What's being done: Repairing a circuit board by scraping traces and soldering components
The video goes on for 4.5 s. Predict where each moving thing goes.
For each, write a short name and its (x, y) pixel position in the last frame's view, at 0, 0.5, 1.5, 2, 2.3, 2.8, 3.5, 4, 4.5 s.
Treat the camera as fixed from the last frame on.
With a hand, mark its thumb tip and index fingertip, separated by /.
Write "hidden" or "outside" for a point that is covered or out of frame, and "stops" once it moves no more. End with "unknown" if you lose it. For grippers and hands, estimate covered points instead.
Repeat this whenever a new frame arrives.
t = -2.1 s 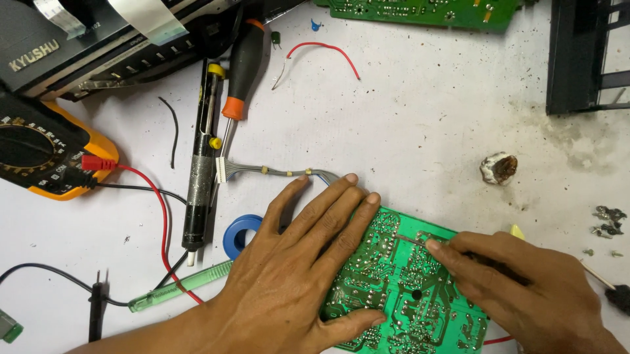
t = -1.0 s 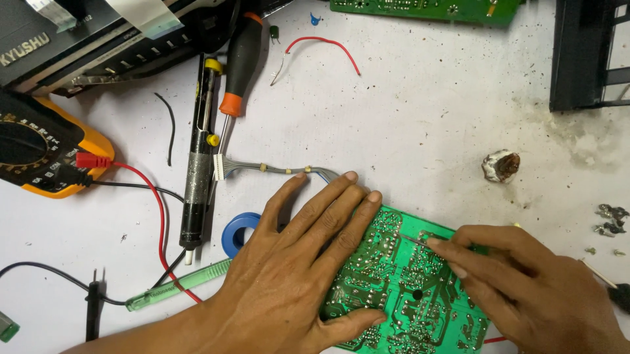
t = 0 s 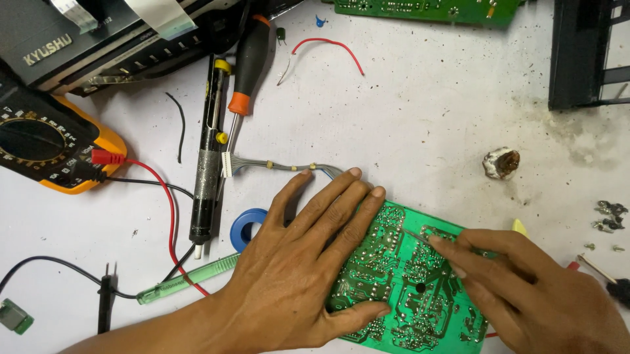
green circuit board with grey ribbon cable: (408, 284) (406, 287) (414, 298) (416, 290) stops
small thin screwdriver: (463, 255) (464, 250) (494, 284) (478, 280) (478, 280) (475, 281) stops
left hand: (390, 310)/(384, 192) (388, 312)/(383, 195) (387, 322)/(407, 213) (391, 316)/(408, 210) (391, 319)/(406, 208) (388, 314)/(405, 207) (387, 314)/(405, 209) stops
right hand: (471, 282)/(458, 257) (471, 274)/(435, 239) (505, 306)/(495, 276) (489, 291)/(479, 275) (497, 296)/(476, 264) (471, 307)/(453, 276) (489, 302)/(451, 269) (473, 304)/(464, 295) (469, 299)/(460, 277)

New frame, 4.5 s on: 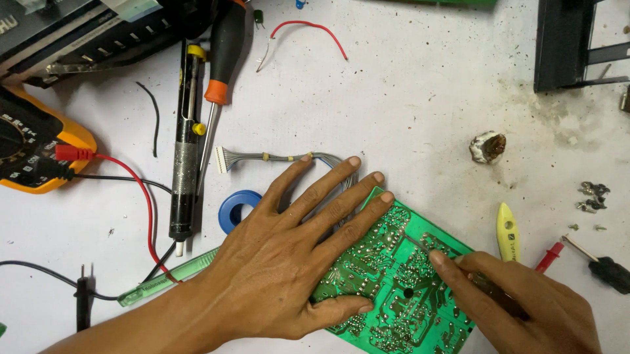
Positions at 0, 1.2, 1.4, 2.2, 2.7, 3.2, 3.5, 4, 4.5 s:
small thin screwdriver: (462, 271) (462, 278) (463, 278) (467, 283) (465, 280) (460, 280) (458, 281) stops
right hand: (457, 285)/(447, 264) (471, 291)/(438, 261) (463, 289)/(438, 261) (459, 303)/(454, 298) (462, 300)/(442, 274) (464, 297)/(434, 266) (466, 283)/(436, 263) (467, 294)/(441, 267) (467, 299)/(435, 264)

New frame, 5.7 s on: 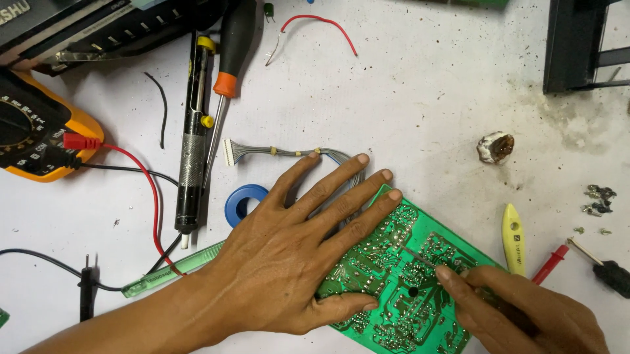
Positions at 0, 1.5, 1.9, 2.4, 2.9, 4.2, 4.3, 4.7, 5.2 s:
small thin screwdriver: (466, 286) (446, 287) (449, 288) (470, 256) (463, 238) (454, 235) (457, 239) (472, 231) (472, 222)
left hand: (380, 304)/(399, 197) (378, 306)/(397, 199) (379, 307)/(396, 199) (380, 309)/(398, 199) (378, 308)/(397, 201) (380, 310)/(398, 201) (380, 310)/(399, 201) (383, 311)/(390, 183) (383, 311)/(382, 177)
right hand: (459, 307)/(451, 292) (462, 296)/(427, 271) (459, 293)/(430, 271) (482, 297)/(466, 261) (494, 263)/(441, 235) (477, 241)/(431, 233) (477, 242)/(431, 235) (495, 240)/(448, 226) (492, 246)/(444, 222)

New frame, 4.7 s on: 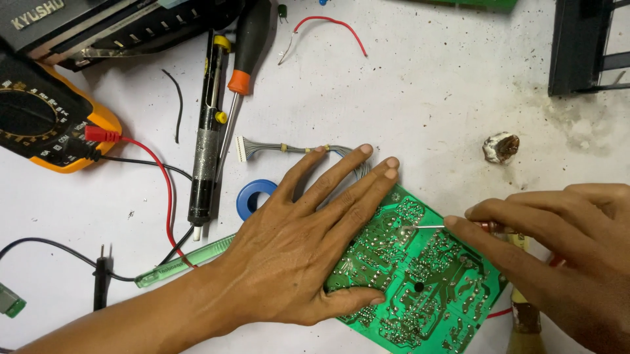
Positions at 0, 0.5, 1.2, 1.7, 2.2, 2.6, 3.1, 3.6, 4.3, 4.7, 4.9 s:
green circuit board with grey ribbon cable: (413, 275) (416, 274) (413, 274) (411, 287) (418, 298) (425, 320) (414, 304) (412, 300) (404, 294) stops
small thin screwdriver: (476, 226) (476, 217) (469, 213) (490, 247) (541, 299) (555, 312) (431, 322) (428, 323) (421, 331) (426, 325) (428, 331)
left hand: (388, 302)/(397, 176) (389, 301)/(389, 171) (382, 287)/(379, 191) (369, 294)/(386, 194) (370, 291)/(388, 191) (357, 233)/(349, 228) (360, 237)/(372, 199) (358, 248)/(379, 194) (350, 239)/(373, 194) stops
right hand: (499, 235)/(453, 221) (496, 240)/(448, 217) (480, 238)/(445, 214) (505, 263)/(471, 242) (582, 298)/(580, 271) (550, 322)/(560, 308) (454, 336)/(420, 312) (446, 334)/(438, 307) outside/(412, 320) (446, 351)/(419, 313) (453, 342)/(421, 321)

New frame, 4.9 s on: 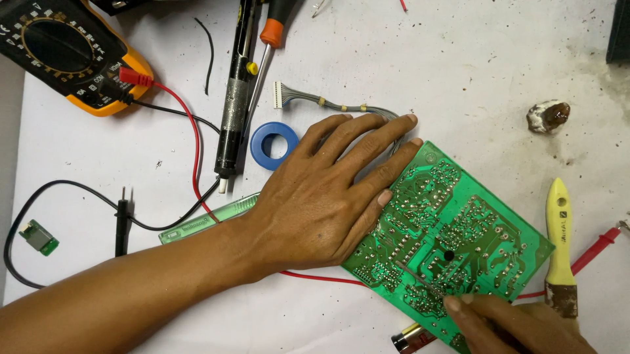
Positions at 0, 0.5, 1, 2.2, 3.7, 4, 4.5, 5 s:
small thin screwdriver: (457, 308) (454, 306) (452, 304) (466, 296) (468, 289) (468, 290) (471, 281) (470, 280)
right hand: (483, 321)/(451, 296) outside/(439, 295) outside/(438, 291) (473, 312)/(462, 276) (468, 304)/(463, 271) (471, 312)/(471, 275) (482, 310)/(471, 281) (496, 312)/(459, 272)

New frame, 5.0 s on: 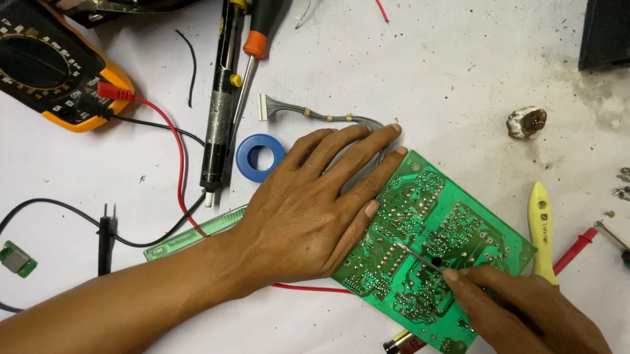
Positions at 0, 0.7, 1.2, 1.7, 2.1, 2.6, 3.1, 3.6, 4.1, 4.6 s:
green circuit board with grey ribbon cable: (433, 255) (434, 255) (437, 253) (436, 255) (437, 254) (440, 252) (448, 258) stops
small thin screwdriver: (459, 281) (463, 276) (482, 282) (475, 296) (479, 284) (484, 285) (497, 287) (483, 289) (475, 293) (477, 293)
left hand: (377, 203)/(401, 152) (378, 203)/(402, 152) (380, 204)/(405, 151) (379, 204)/(404, 152) (378, 202)/(404, 150) (381, 204)/(410, 144) (382, 341)/(448, 203) (387, 329)/(443, 186) (392, 312)/(444, 191) (395, 327)/(442, 187)
right hand: (484, 313)/(449, 275) (480, 318)/(455, 267) (495, 305)/(480, 273) (488, 310)/(464, 283) (485, 307)/(475, 276) (491, 305)/(483, 280) (501, 309)/(495, 281) (486, 310)/(483, 288) (474, 307)/(475, 286) (486, 307)/(476, 282)

